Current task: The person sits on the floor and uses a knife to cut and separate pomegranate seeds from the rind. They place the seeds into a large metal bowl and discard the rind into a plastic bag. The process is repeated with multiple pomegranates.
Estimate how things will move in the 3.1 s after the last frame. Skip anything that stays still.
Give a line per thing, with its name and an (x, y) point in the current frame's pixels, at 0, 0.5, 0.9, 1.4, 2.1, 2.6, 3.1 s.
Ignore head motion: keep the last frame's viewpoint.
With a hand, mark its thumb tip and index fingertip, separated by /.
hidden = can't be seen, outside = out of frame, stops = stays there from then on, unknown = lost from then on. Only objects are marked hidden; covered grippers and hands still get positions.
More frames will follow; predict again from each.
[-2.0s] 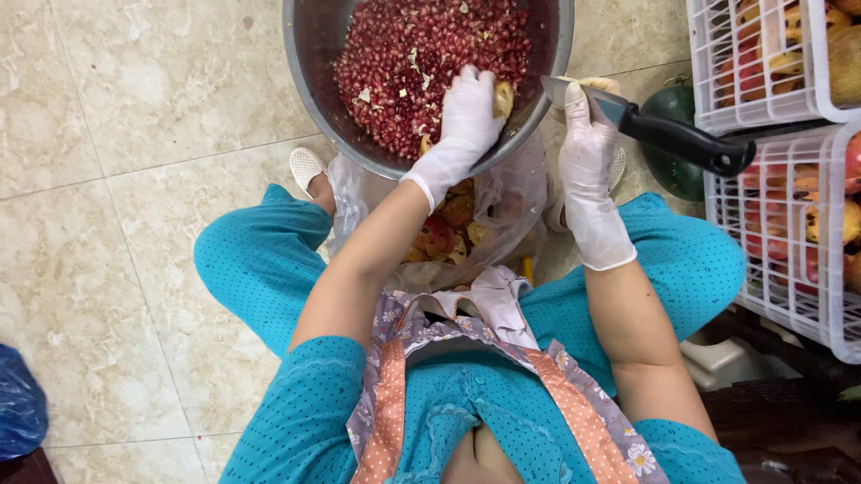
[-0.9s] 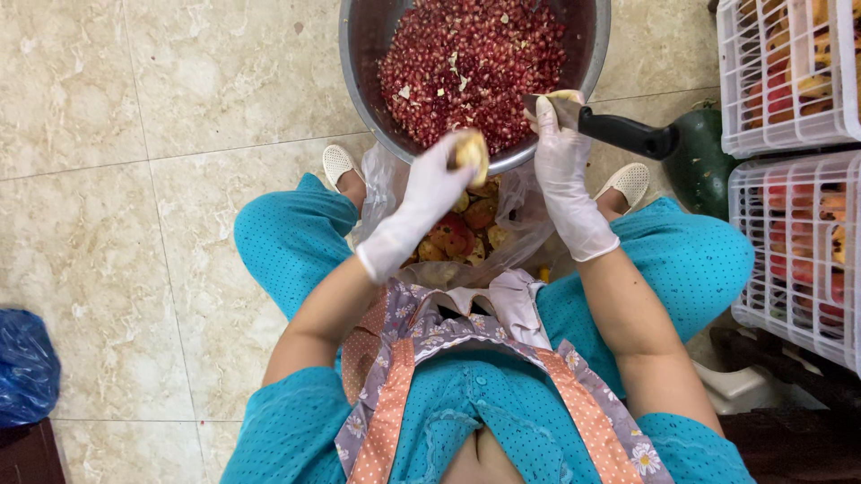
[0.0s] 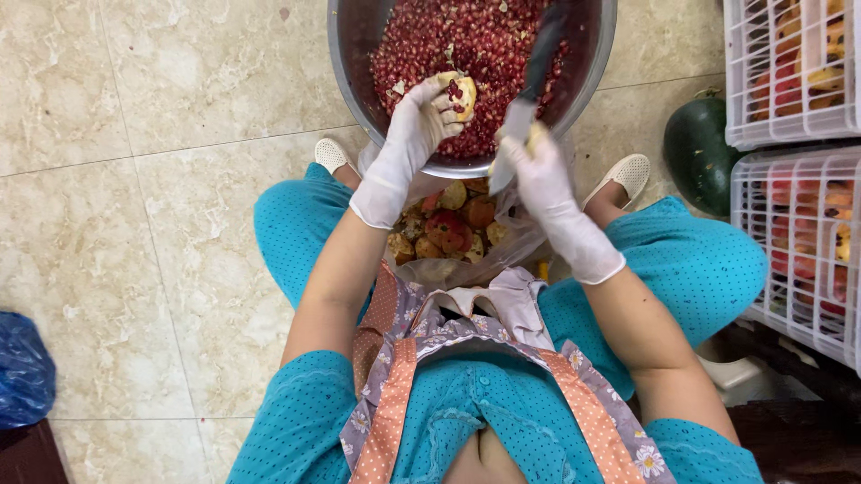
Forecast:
black-handled kitchen knife: (529, 97) (520, 68) (514, 58) (525, 52) (535, 49) (518, 51) (501, 60)
yellow pomegranate piece with seeds: (460, 97) (498, 100) (488, 103) (502, 99) (506, 97) (496, 99) (491, 101)
left hand: (437, 82)/(456, 79) (487, 89)/(495, 77) (478, 90)/(490, 80) (485, 93)/(496, 77) (491, 102)/(496, 89) (483, 100)/(492, 87) (480, 109)/(484, 89)
right hand: (505, 142)/(503, 134) (511, 107)/(514, 106) (492, 92)/(503, 93) (510, 87)/(507, 89) (517, 87)/(514, 87) (506, 91)/(506, 88) (485, 113)/(494, 96)

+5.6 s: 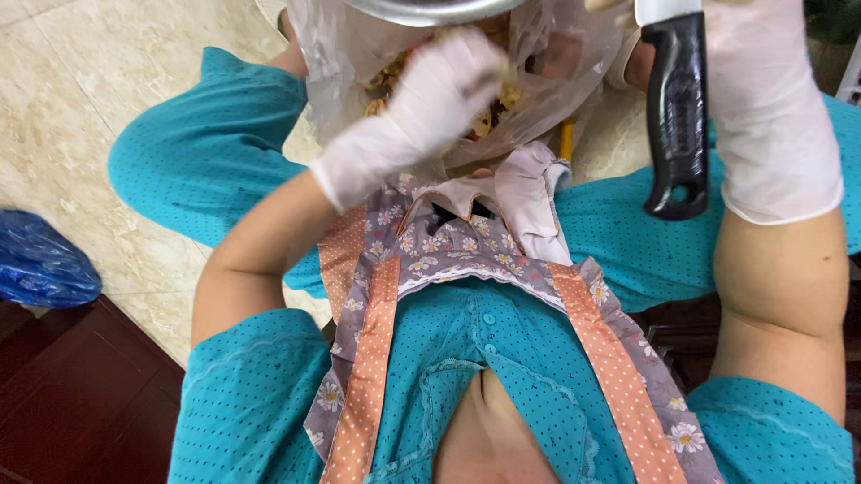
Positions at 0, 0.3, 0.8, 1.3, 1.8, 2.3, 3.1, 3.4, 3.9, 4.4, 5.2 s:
black-handled kitchen knife: (674, 60) (604, 75) (615, 116) (618, 111) (617, 110) (639, 55) outside outside outside outside outside
left hand: (489, 87)/(495, 73) (461, 122)/(473, 112) (478, 98)/(477, 95) (477, 99)/(475, 97) (492, 100)/(467, 80) (512, 140)/(503, 120) outside outside (438, 60)/(453, 40) outside outside
right hand: (655, 21)/(642, 3) (627, 89)/(601, 56) (583, 99)/(548, 63) (584, 92)/(549, 58) (583, 89)/(548, 55) (602, 24)/outside outside outside outside outside outside

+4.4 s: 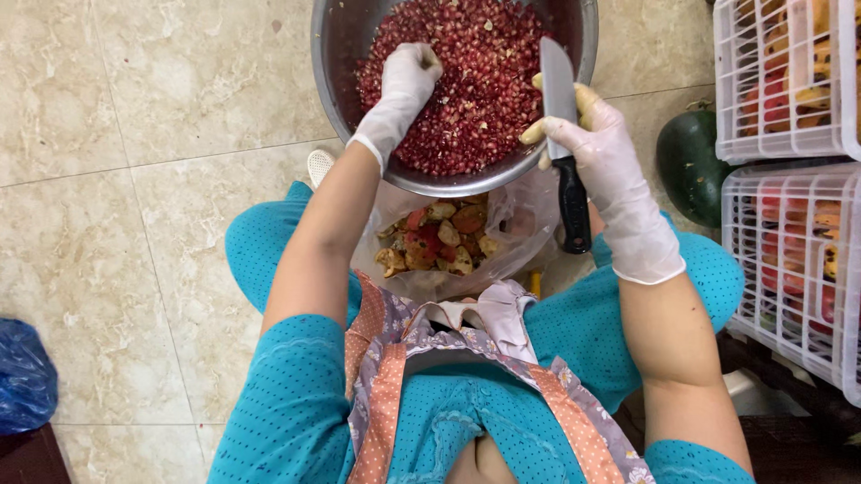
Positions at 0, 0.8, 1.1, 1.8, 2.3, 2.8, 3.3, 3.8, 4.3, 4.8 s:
left hand: (444, 65)/(441, 62) (439, 78)/(444, 51) (436, 49)/(437, 47) (462, 111)/(463, 104) (438, 135)/(440, 132) (452, 113)/(453, 108) (480, 126)/(482, 116) (439, 126)/(453, 119) (442, 135)/(443, 131) (441, 109)/(441, 109)
right hand: (545, 123)/(537, 88) (542, 128)/(532, 93) (549, 119)/(537, 84) (543, 122)/(532, 88) (547, 121)/(535, 86) (542, 120)/(530, 85) (545, 121)/(532, 87) (545, 114)/(532, 80) (542, 115)/(530, 85) (558, 111)/(548, 73)

